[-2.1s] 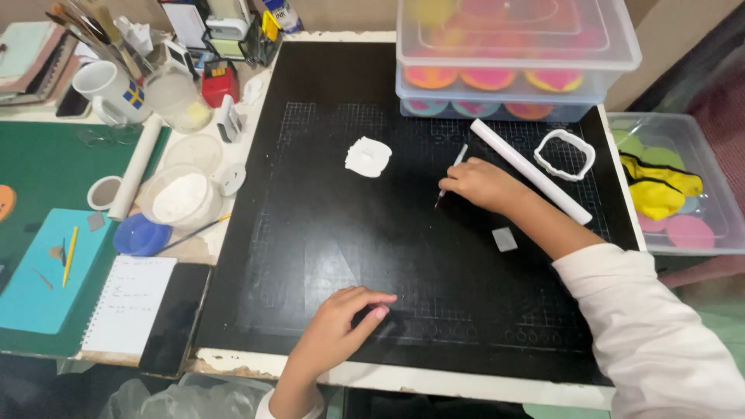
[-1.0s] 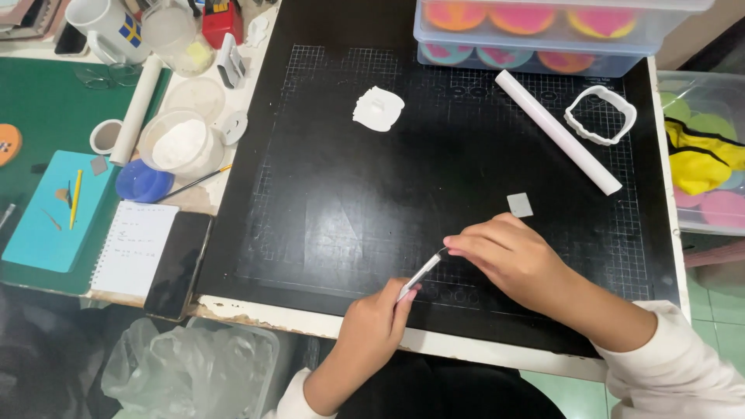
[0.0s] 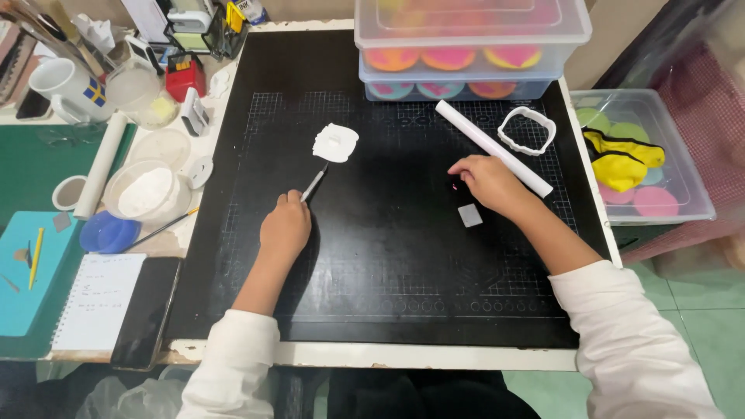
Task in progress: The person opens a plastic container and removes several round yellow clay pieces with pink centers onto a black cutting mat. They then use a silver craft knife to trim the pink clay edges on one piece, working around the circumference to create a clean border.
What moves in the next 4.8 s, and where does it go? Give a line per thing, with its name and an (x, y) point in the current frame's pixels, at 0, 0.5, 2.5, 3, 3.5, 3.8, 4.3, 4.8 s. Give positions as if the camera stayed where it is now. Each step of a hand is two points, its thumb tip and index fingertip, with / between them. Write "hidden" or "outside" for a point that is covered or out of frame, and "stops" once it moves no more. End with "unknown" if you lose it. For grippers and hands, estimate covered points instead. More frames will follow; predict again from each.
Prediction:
silver craft knife: (312, 186) (316, 169) stops
clear plastic lid: (471, 16) outside hidden hidden hidden (541, 25) (466, 31) (469, 59)
clear plastic container: (468, 44) (468, 44) outside outside (410, 67) (401, 164) (394, 230) (394, 255)
crumpled pink clay lump: hidden hidden outside outside outside outside outside (490, 118)
left hand: (302, 206)/(297, 203) (314, 151)/(309, 160) (367, 20)/(363, 20) (346, 28)/outside (249, 166)/(239, 114) (256, 271)/(242, 209) (268, 343)/(252, 279) (277, 363)/(253, 290)
right hand: (465, 174)/(454, 174) (586, 14)/(583, 27) unknown

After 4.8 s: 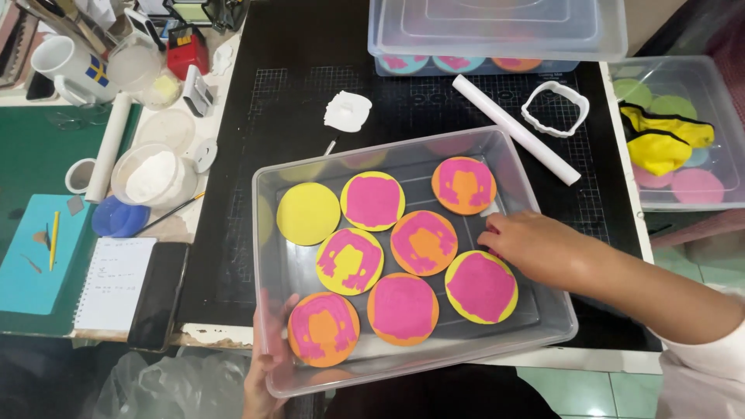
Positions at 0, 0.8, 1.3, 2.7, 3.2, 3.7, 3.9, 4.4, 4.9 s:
clear plastic container: (405, 258) (380, 268) (377, 277) (376, 273) (381, 271) (404, 268) (398, 269) (383, 274) (379, 279)
crumpled pink clay lump: (519, 104) (468, 256) (521, 147) (498, 158) stops
yellow disc with pink center: (481, 286) (481, 286) (481, 286) (472, 246) (517, 227) (487, 242) stops
yellow disc with pink center: (372, 200) (372, 200) (372, 200) (372, 200) (372, 200) (372, 200) (310, 237) (317, 230) (315, 214)
left hand: (282, 369)/(260, 288) (255, 373)/(245, 310) (246, 379)/(239, 316) (249, 384)/(239, 321) (257, 379)/(246, 320) outside (65, 277)/(36, 257) (263, 389)/(243, 324) (256, 387)/(251, 322)
right hand: (512, 250)/(491, 246) (477, 256)/(480, 258) (521, 149)/(514, 146) (475, 300)/(466, 235) (512, 260)/(507, 198) (409, 226)/(399, 191) (358, 258)/(324, 227) (353, 261)/(306, 220) (354, 247)/(290, 202)

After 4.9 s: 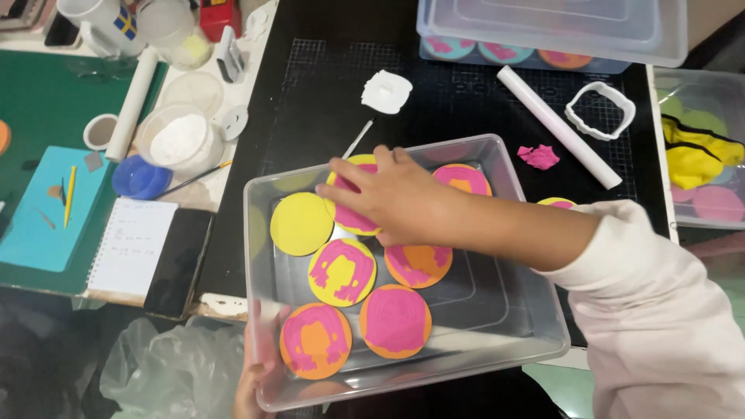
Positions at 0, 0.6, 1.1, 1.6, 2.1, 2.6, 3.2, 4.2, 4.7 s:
clear plastic container: (398, 268) (405, 264) (402, 261) (403, 263) (401, 263) (395, 267) (395, 259) outside outside
yellow disc with pink center: (359, 193) (480, 101) (473, 114) stops
orange disc with pink center: (395, 321) (395, 321) (395, 321) (398, 320) (401, 319) (624, 219) (605, 252) (610, 244) (610, 244)
left hand: (271, 365)/(264, 299) (275, 357)/(259, 297) (277, 358)/(263, 298) (282, 357)/(264, 300) (278, 358)/(263, 301) (257, 336)/(289, 309) (267, 366)/(258, 297) (243, 77)/(255, 49) outside
right hand: (385, 232)/(326, 179) (460, 125)/(460, 75) (414, 229)/(391, 176) (424, 355)/(381, 312) (434, 353)/(375, 319) (597, 280)/(621, 197) (590, 287)/(600, 230) (623, 69)/(616, 34) outside

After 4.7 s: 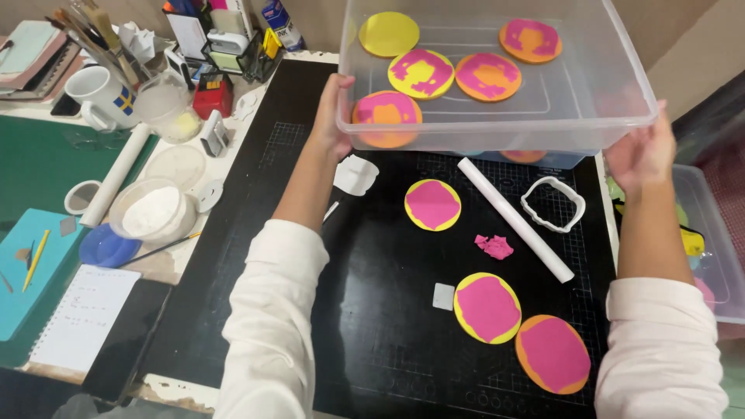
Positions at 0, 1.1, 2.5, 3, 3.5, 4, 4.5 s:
clear plastic container: (489, 64) (511, 71) (480, 71) stops
yellow disc with pink center: (487, 307) (487, 307) (476, 293) (388, 286) (393, 288) (397, 288) (402, 287)
orange disc with pink center: (553, 354) (553, 354) (553, 354) (553, 354) (544, 347) (482, 288) (480, 281)
left hand: (352, 76)/(368, 73) (397, 44)/(398, 62) unknown
right hand: (636, 107)/(619, 92) (644, 89)/(617, 101) (460, 320)/(467, 258) (397, 321)/(363, 268) (535, 396)/(535, 312) (490, 328)/(477, 264) (506, 297)/(512, 244)

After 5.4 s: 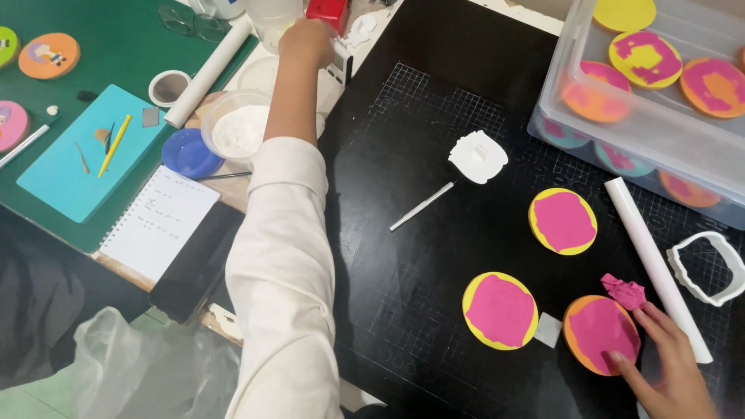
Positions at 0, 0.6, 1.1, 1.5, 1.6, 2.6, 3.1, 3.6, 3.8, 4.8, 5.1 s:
white digital timer: (340, 63) (345, 65) hidden hidden hidden hidden (326, 48) (326, 47) (328, 51) (332, 80) (332, 80)
left hand: (322, 60)/(326, 40) (328, 74)/(350, 32) (337, 72)/(345, 54) (341, 86)/(354, 55) (346, 87)/(360, 52) (336, 77)/(371, 46) (339, 82)/(351, 56) (336, 82)/(352, 57) (343, 75)/(354, 58) (566, 209)/(566, 226) outside
right hand: (613, 359)/(635, 309) (613, 360)/(635, 309) (608, 359)/(629, 311) (611, 363)/(630, 312) (612, 364)/(631, 313) (620, 354)/(628, 313) (609, 354)/(617, 313) (611, 359)/(617, 316) (612, 359)/(618, 316) (620, 355)/(620, 318) (577, 299)/(566, 279)

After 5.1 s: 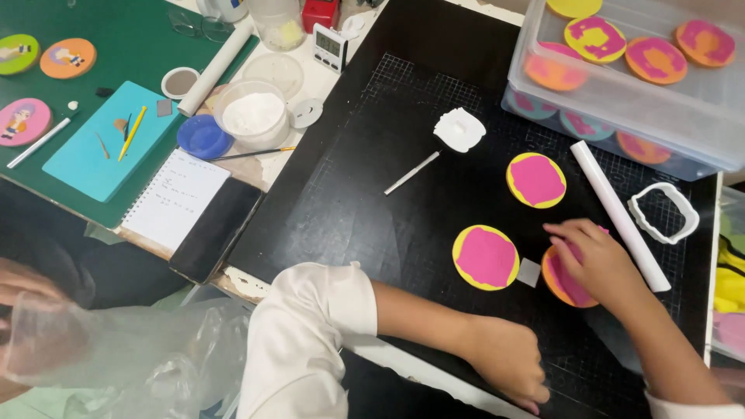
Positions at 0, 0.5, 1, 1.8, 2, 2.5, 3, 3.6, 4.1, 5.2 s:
silver craft knife: (413, 172) (408, 172) (405, 177) (409, 162) (510, 217) (702, 321) (679, 325) (673, 329) (672, 328) (544, 276)
left hand: (539, 408)/(528, 384) (522, 406)/(512, 385) (511, 387)/(509, 380) (511, 373)/(508, 368) (514, 396)/(508, 381) (517, 403)/(503, 379) (515, 397)/(503, 374) (515, 399)/(503, 374) (513, 402)/(501, 376) (491, 225)/(491, 209)
right hand: (554, 245)/(544, 229) (441, 172)/(409, 156) (425, 173)/(415, 172) (421, 168)/(421, 161) (489, 206)/(489, 202) (727, 319)/(707, 306) (702, 316)/(686, 306) (696, 318)/(671, 302) (711, 334)/(664, 305) (525, 274)/(524, 258)

